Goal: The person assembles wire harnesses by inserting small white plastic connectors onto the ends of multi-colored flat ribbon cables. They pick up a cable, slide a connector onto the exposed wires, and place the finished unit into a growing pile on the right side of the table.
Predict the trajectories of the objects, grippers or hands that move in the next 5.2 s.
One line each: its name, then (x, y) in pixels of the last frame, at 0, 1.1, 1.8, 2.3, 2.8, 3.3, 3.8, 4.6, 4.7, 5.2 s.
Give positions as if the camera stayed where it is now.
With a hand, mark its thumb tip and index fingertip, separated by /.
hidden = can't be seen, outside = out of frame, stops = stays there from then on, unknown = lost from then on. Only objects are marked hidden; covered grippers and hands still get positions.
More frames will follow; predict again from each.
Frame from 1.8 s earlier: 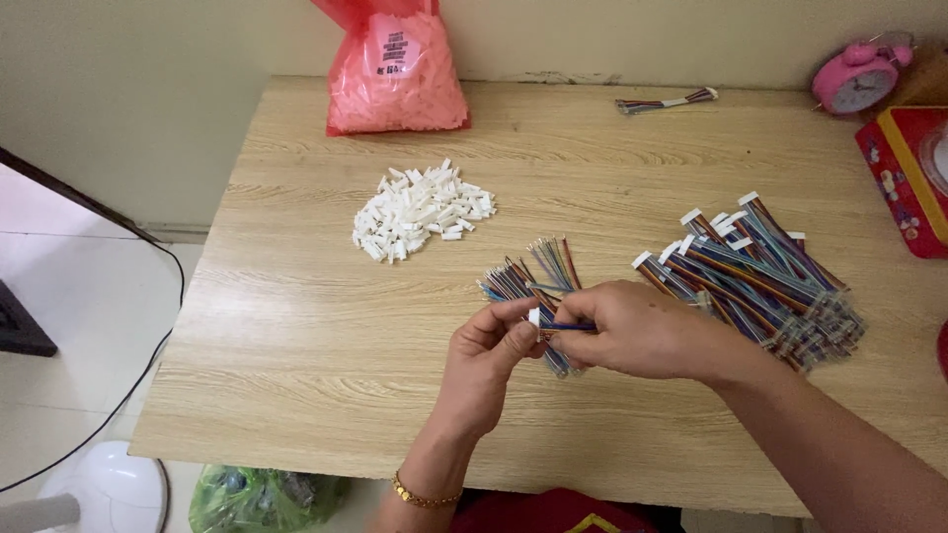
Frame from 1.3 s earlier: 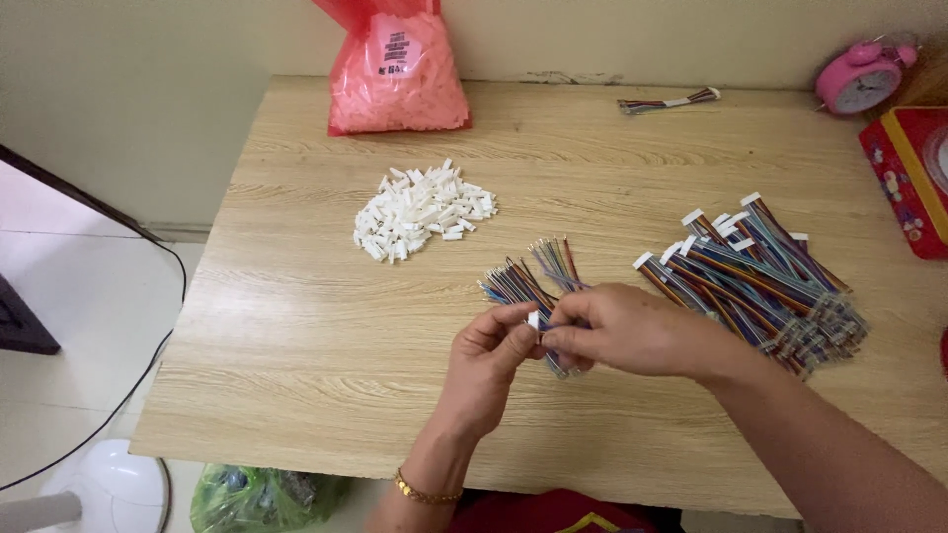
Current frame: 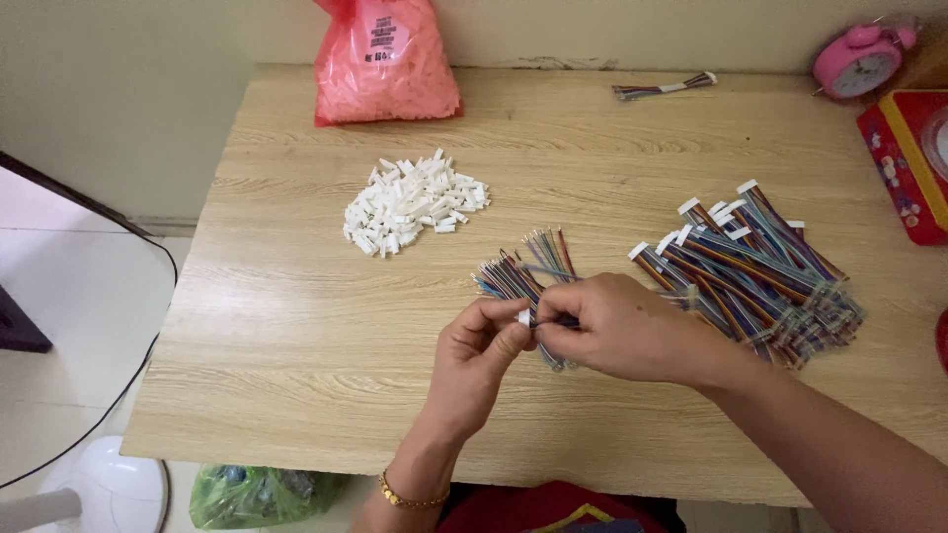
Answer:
multi-colored ribbon cable with white connector: (570, 320) (559, 318) (541, 300) (548, 286) (545, 290) (545, 292) (542, 303) (545, 306) (545, 307) (553, 321)
left hand: (523, 331)/(528, 310) (518, 329)/(524, 312) (451, 297)/(456, 278) (556, 295)/(539, 282) (559, 289)/(561, 293) (493, 266)/(501, 256) (505, 272)/(511, 298) (504, 276)/(526, 287) (519, 286)/(528, 292) (525, 289)/(532, 295)
right hand: (543, 338)/(556, 340) (534, 338)/(547, 339) (604, 289)/(603, 297) (582, 281)/(578, 291) (578, 298)/(576, 300) (607, 288)/(602, 297) (579, 278)/(574, 254) (560, 302)/(563, 311) (561, 302)/(561, 311) (547, 299)/(544, 304)

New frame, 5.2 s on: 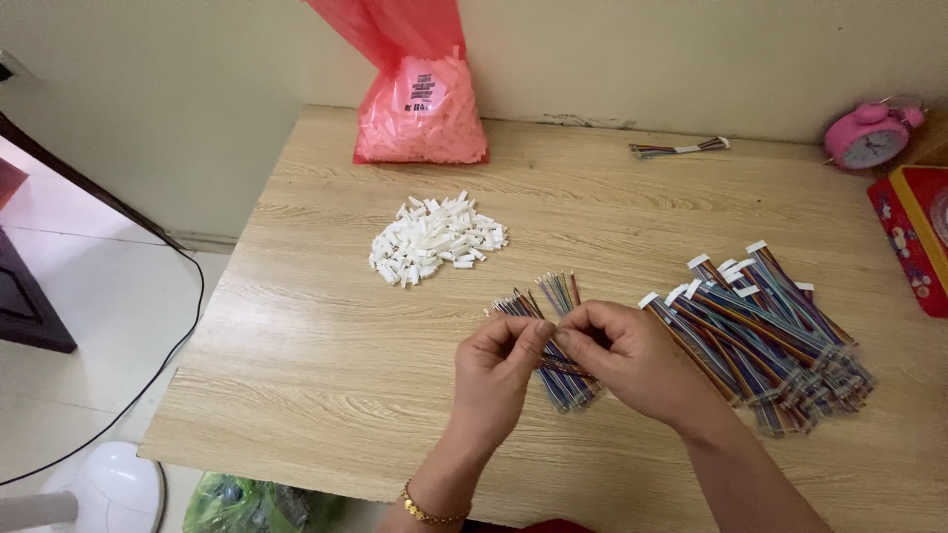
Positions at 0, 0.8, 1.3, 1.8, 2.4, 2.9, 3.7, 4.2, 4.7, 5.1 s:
multi-colored ribbon cable with white connector: (566, 360) (568, 365) (569, 365) (573, 361) (584, 357) (587, 356) (594, 354) (596, 355) stops
left hand: (541, 326)/(547, 332) (520, 344)/(531, 343) (522, 337)/(534, 349) (522, 341)/(538, 340) (527, 341)/(540, 342) (523, 340)/(540, 339) (530, 343)/(544, 340) (539, 346)/(551, 340) (536, 349)/(548, 345) (544, 355)/(555, 345)
right hand: (561, 337)/(558, 342) (560, 346)/(558, 355) (558, 349)/(563, 357) (558, 351)/(568, 357) (558, 351)/(570, 350) (559, 351)/(572, 351) (563, 349)/(576, 351) (564, 356)/(576, 353) (568, 350)/(577, 358) (570, 354)/(577, 349)

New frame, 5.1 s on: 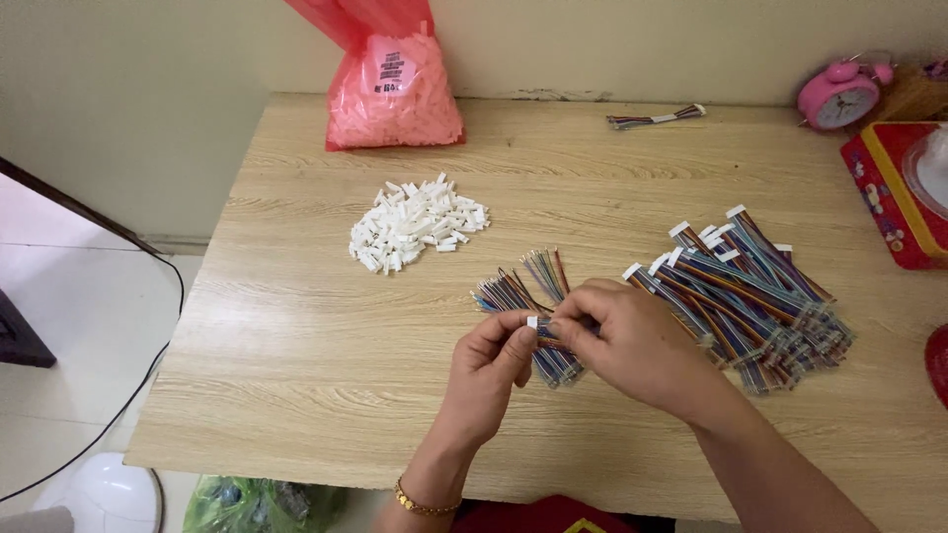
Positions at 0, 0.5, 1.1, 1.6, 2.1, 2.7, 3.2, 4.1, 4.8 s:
multi-colored ribbon cable with white connector: (584, 327) (588, 332) (616, 354) (728, 261) (731, 244) stops
multi-colored ribbon cable with bare ends: hidden hidden (551, 297) (551, 297) (551, 297) (580, 269) (483, 285) (492, 275) (497, 285)
left hand: (529, 333)/(540, 323) (537, 337)/(547, 333) (521, 346)/(529, 346) (493, 333)/(497, 316) (497, 342)/(501, 326) (499, 341)/(504, 326) (537, 315)/(542, 301) (544, 318)/(554, 318) (510, 299)/(521, 308)
right hand: (555, 330)/(562, 325) (554, 339)/(564, 331) (544, 349)/(558, 354) (650, 279)/(662, 272) (566, 353)/(595, 335) (608, 294)/(615, 274) (583, 305)/(546, 311) (575, 315)/(562, 315) (579, 328)/(566, 328)

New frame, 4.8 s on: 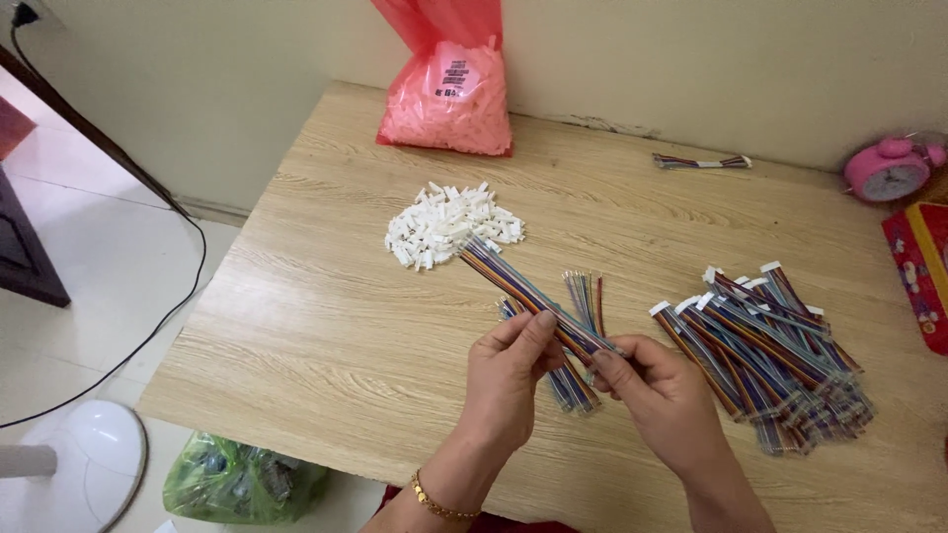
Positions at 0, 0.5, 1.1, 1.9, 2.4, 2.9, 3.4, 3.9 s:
multi-colored ribbon cable with bare ends: (539, 303) (542, 314) (561, 338) (591, 333) (608, 338) (608, 342) (592, 334) (586, 326)
left hand: (545, 318)/(554, 329) (539, 316)/(544, 323) (519, 298)/(528, 306) (552, 337)/(563, 340) (551, 332)/(563, 350) (553, 337)/(561, 345) (538, 336)/(549, 342) (533, 333)/(543, 336)
right hand: (607, 358)/(592, 355) (613, 363)/(599, 365) (644, 352)/(656, 328) (580, 349)/(573, 347) (588, 354)/(582, 358) (579, 355)/(574, 354) (563, 348)/(552, 344) (553, 346)/(545, 348)

